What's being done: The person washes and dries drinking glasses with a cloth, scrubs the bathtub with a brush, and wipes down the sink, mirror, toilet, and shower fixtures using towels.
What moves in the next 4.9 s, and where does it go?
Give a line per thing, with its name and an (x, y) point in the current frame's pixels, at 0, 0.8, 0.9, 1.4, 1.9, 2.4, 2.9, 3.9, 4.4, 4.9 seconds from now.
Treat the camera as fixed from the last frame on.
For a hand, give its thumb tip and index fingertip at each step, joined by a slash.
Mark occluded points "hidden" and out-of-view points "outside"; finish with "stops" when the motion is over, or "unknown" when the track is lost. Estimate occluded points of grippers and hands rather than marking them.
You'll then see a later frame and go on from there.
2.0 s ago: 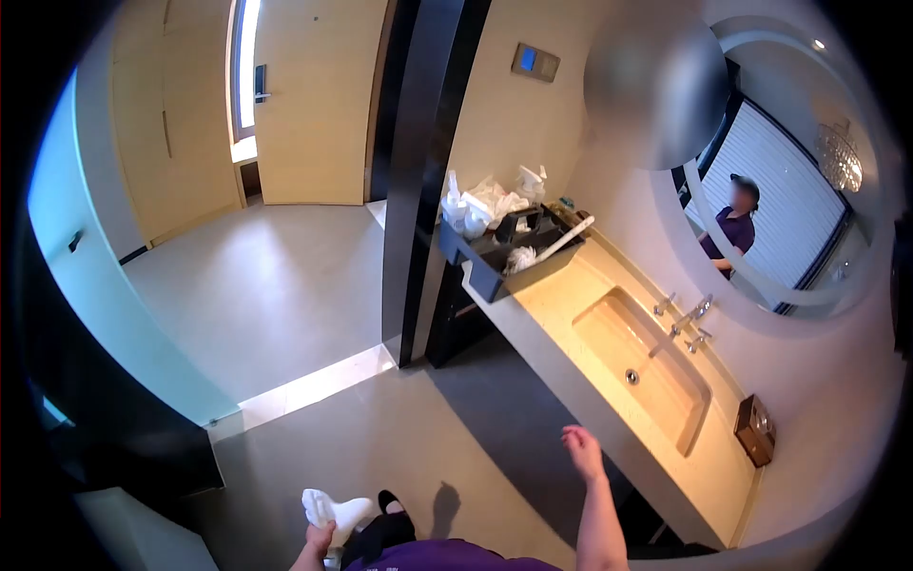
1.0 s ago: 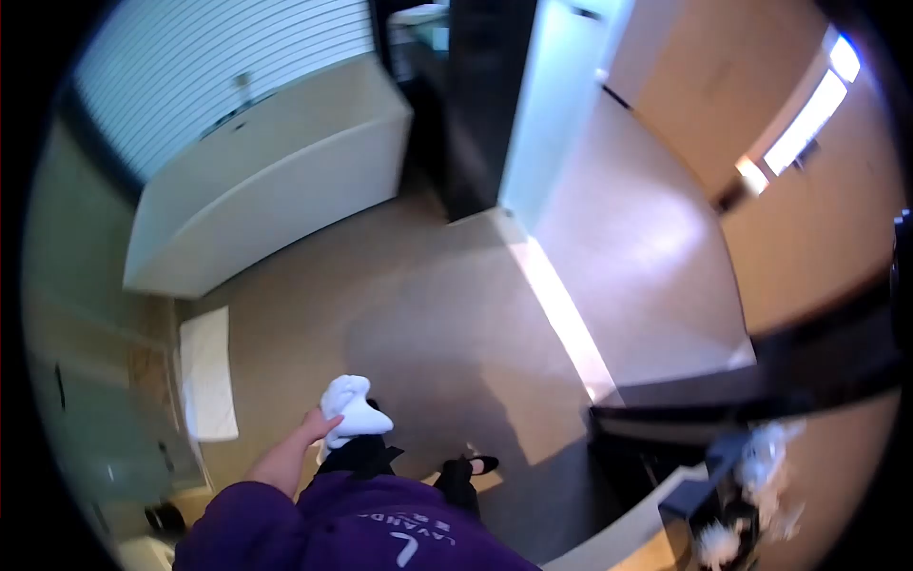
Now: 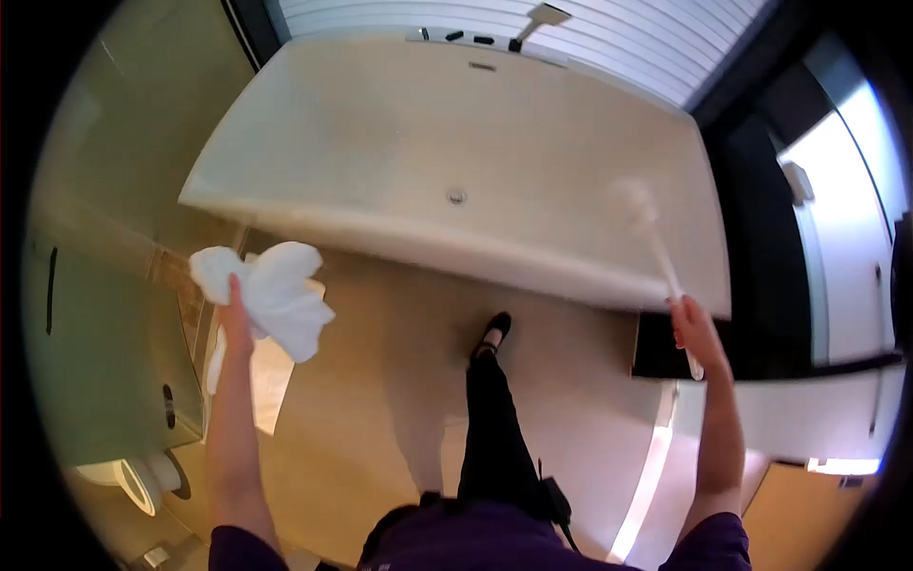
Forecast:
white towel: (271, 295) (265, 177) (266, 173) (266, 187) (262, 187) (263, 181) (258, 192) (261, 182) (265, 175) (262, 182)
white long-handled scrub brush: (663, 267) (436, 192) (479, 204) (410, 162) (423, 218) (347, 172) (358, 205) (418, 154) (468, 176) (360, 168)
left hand: (236, 276)/(239, 276) (267, 166)/(258, 174) (268, 165)/(259, 175) (270, 182)/(260, 192) (267, 184)/(258, 192) (267, 179)/(261, 185) (264, 189)/(258, 195) (263, 178)/(258, 186) (273, 174)/(262, 180) (266, 177)/(253, 185)
right hand: (671, 314)/(667, 310) (446, 210)/(455, 203) (479, 216)/(488, 209) (398, 181)/(408, 170) (447, 217)/(438, 211) (356, 192)/(357, 182) (387, 202)/(372, 199) (435, 165)/(430, 154) (448, 182)/(460, 184) (377, 184)/(373, 173)

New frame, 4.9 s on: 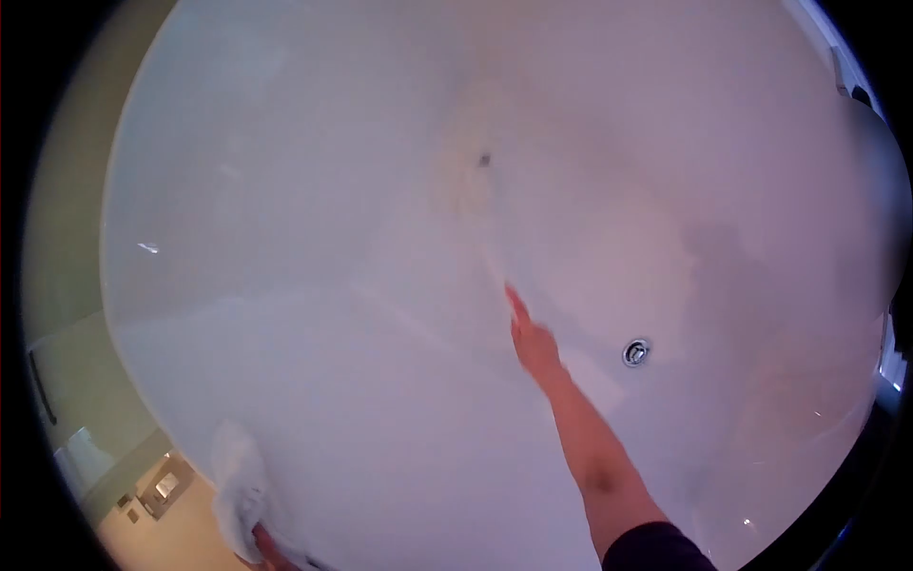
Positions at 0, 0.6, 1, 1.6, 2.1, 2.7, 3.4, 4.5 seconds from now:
white towel: (242, 492) (241, 472) (218, 444) (211, 443) (198, 446) (233, 506) (246, 510) (248, 516)
white long-handled scrub brush: (492, 250) (735, 428) (669, 464) (707, 444) (719, 468) (625, 481) (670, 387) (666, 420)
left hand: (253, 521)/(226, 495) (239, 467)/(214, 447) (217, 455)/(200, 440) (210, 447)/(197, 434) (205, 459)/(196, 447) (240, 520)/(215, 492) (251, 529)/(229, 503) (254, 535)/(231, 507)
right hand: (519, 322)/(518, 287) (713, 442)/(710, 441) (656, 495)/(662, 486) (693, 475)/(703, 462) (700, 494)/(712, 481) (616, 510)/(626, 496) (658, 440)/(672, 420) (659, 468)/(671, 447)

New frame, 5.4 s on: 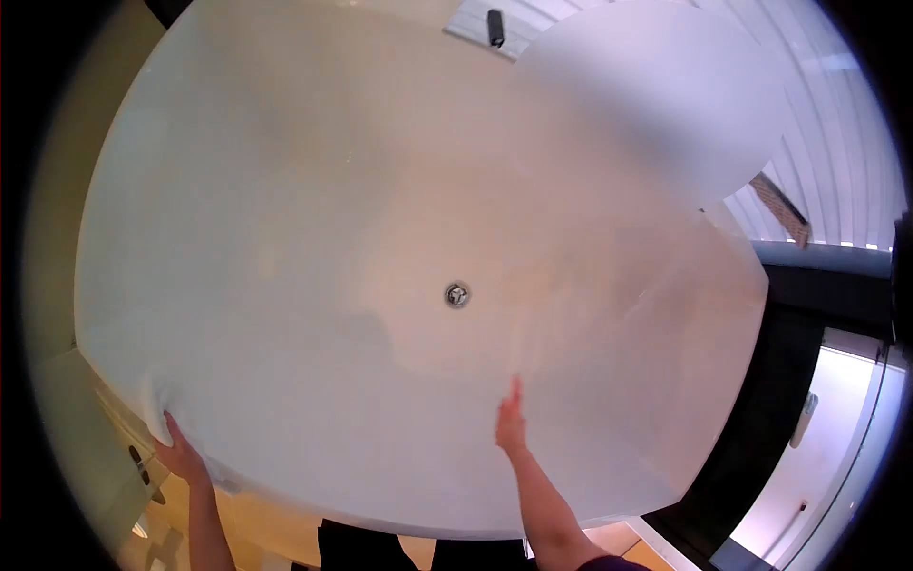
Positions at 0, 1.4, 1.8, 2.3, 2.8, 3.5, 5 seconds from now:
white towel: (165, 414) (327, 531) (309, 486) (286, 470) (284, 466) (273, 461) hidden
white long-handled scrub brush: (521, 350) (355, 388) (313, 365) (295, 364) (311, 372) (291, 369) (502, 464)
dark metal bathtub tap knob: (495, 27) (495, 27) (495, 27) (495, 27) (482, 21) (479, 7) (853, 424)
left hand: (164, 416)/(156, 415) (285, 495)/(307, 483) (283, 430)/(309, 429) (278, 452)/(302, 427) (271, 449)/(303, 426) (259, 442)/(293, 418) unknown
right hand: (508, 398)/(520, 377) (346, 486)/(349, 457) (327, 462)/(337, 452) (512, 56)/(506, 25) (487, 36)/(491, 16) (501, 36)/(496, 14) outside

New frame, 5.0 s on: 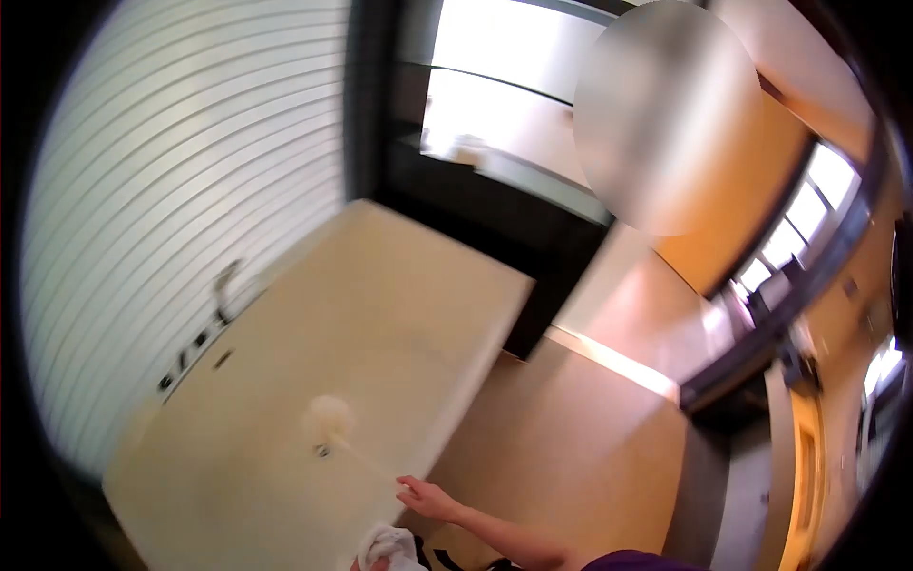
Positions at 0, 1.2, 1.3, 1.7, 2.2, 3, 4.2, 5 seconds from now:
white towel: hidden (739, 394) (748, 393) (789, 415) (842, 437) (836, 456) (794, 486) (826, 457)
white long-handled scrub brush: (362, 455) (813, 385) (805, 382) (800, 373) stops
right hand: (398, 497)/(399, 481) (823, 363)/(822, 367) (820, 366)/(819, 371) (787, 431)/(792, 426) (843, 447)/(845, 448) (835, 507)/(838, 504) (789, 513)/(790, 522) (819, 498)/(815, 498)

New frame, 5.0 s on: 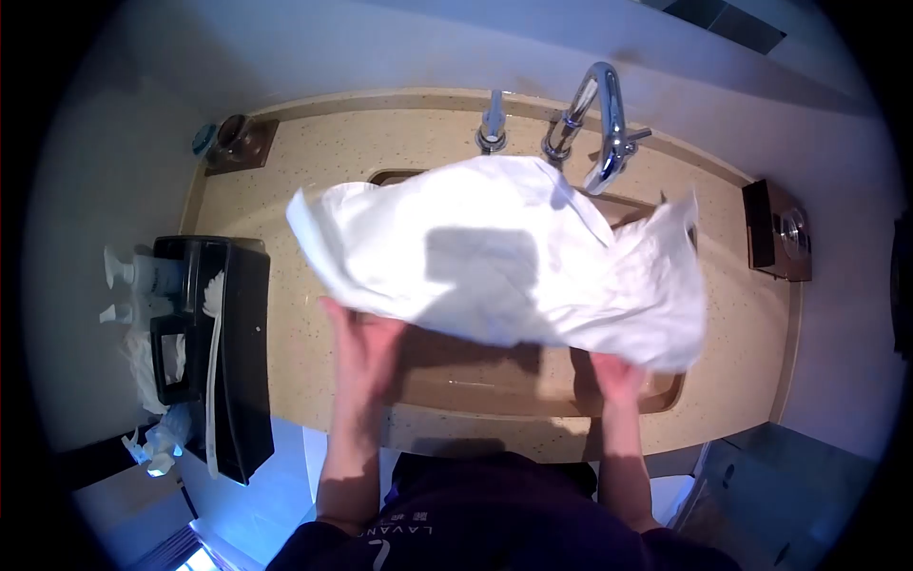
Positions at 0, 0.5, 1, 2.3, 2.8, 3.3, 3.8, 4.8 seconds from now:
white towel: (499, 260) (504, 242) (495, 155) (481, 140) (560, 213) (582, 210) (626, 180) (627, 186)
left hand: (338, 291)/(359, 267) (359, 205)/(355, 181) (483, 154)/(482, 146) (467, 118)/(470, 112) (510, 199)/(516, 167) (566, 187)/(569, 171) (632, 169)/(634, 144) (608, 183)/(608, 163)
right hand: (653, 333)/(630, 306) (627, 259)/(609, 238) (494, 132)/(500, 115) (497, 153)/(499, 137) (600, 180)/(604, 185) (580, 202)/(584, 189) (618, 166)/(623, 158) (619, 180)/(623, 170)

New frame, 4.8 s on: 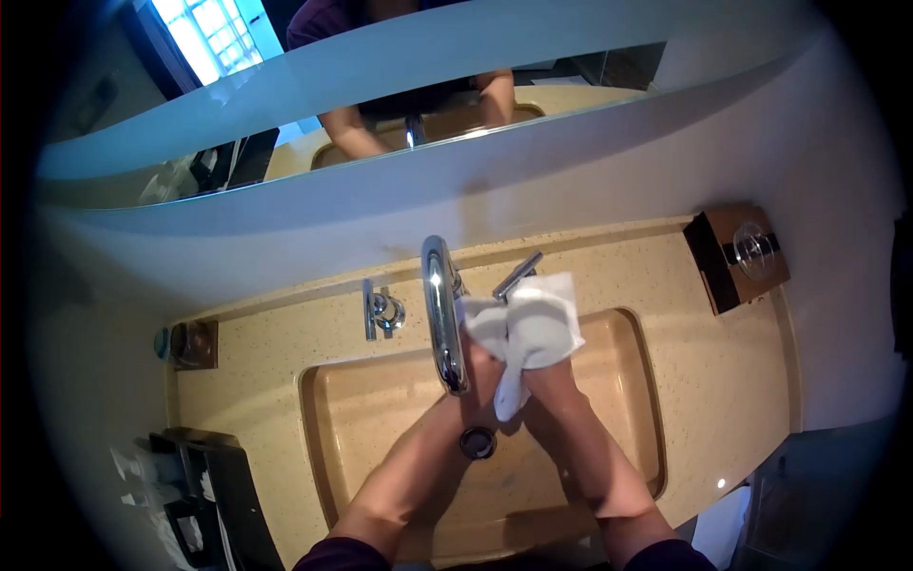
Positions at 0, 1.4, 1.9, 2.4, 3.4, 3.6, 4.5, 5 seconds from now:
white towel: (525, 331) (467, 294) (466, 307) (535, 355) (560, 322) (579, 322) (461, 506) outside
left hand: (504, 336)/(498, 314) (436, 277)/(433, 258) (442, 313)/(433, 272) (477, 341)/(477, 309) (500, 291)/(499, 276) (498, 297)/(497, 278) (347, 481)/(383, 465) (215, 555)/(246, 541)
right hand: (513, 331)/(514, 316) (454, 291)/(464, 261) (477, 305)/(476, 303) (590, 331)/(599, 306) (612, 266)/(599, 254) (644, 278)/(641, 268) (625, 455)/(617, 419) outside/(731, 535)

